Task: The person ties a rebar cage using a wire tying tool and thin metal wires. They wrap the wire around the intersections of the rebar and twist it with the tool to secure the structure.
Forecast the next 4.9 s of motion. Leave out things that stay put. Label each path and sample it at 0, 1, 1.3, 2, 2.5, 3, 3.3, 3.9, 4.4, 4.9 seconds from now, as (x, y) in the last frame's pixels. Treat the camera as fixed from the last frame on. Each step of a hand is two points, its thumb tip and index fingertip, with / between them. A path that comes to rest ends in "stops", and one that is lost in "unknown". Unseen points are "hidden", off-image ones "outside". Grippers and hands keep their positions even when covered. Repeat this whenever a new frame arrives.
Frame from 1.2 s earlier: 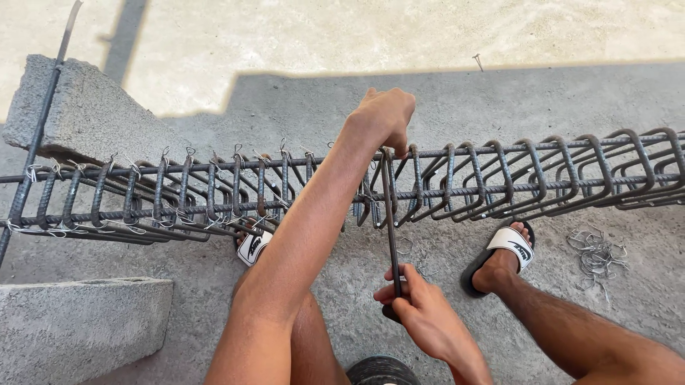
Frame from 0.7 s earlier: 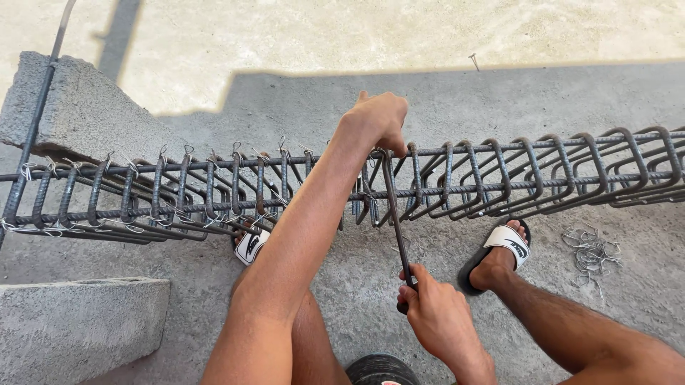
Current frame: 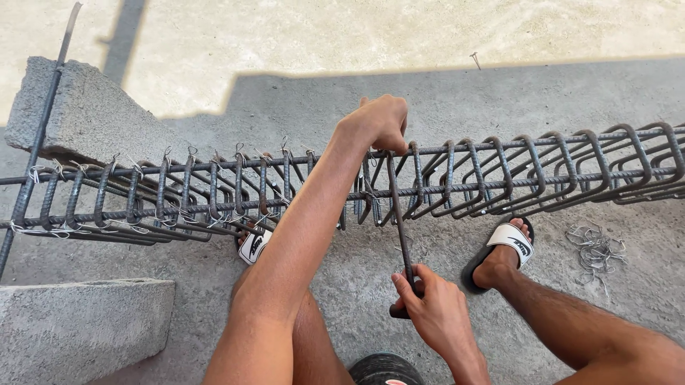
T-handled metal wire tying tool: (402, 235) (431, 237) (424, 239) (435, 246) (434, 240) (429, 238) (425, 237) (435, 240) (488, 240) (484, 242)
left hand: (395, 149)/(395, 148) (392, 146)/(386, 146) (390, 148)/(386, 146) (403, 148)/(388, 148) (393, 140)/(384, 150) (385, 139)/(386, 142) (383, 141)/(386, 141) (389, 142)/(385, 144) (407, 143)/(383, 146) (401, 174)/(390, 150)
right hand: (397, 279)/(402, 293) (457, 269)/(448, 275) (438, 286)/(427, 290) (479, 307)/(436, 273) (496, 295)/(443, 270) (494, 292)/(443, 274) (483, 292)/(447, 273) (483, 302)/(443, 267) (535, 306)/(493, 265) (528, 303)/(487, 269)

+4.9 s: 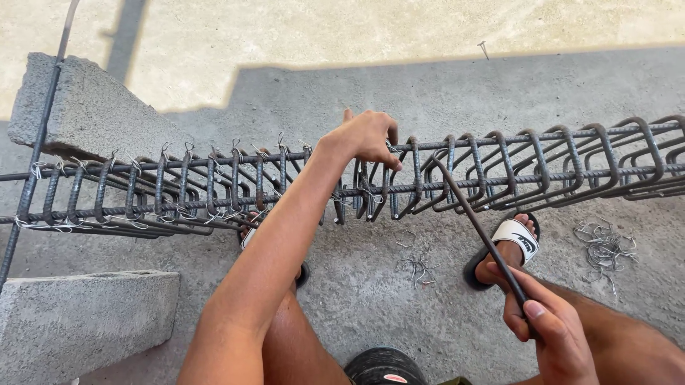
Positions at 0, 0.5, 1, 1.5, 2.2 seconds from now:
T-handled metal wire tying tool: (487, 242) (468, 242) (465, 241) (465, 244) (426, 252)
left hand: (403, 170)/(392, 144) (383, 192)/(395, 146) (394, 185)/(388, 146) (400, 149)/(384, 130) (388, 140)/(380, 142)
right hand: (531, 306)/(490, 268) (511, 311)/(477, 273) (512, 312)/(477, 275) (500, 320)/(474, 278) (447, 333)/(445, 290)

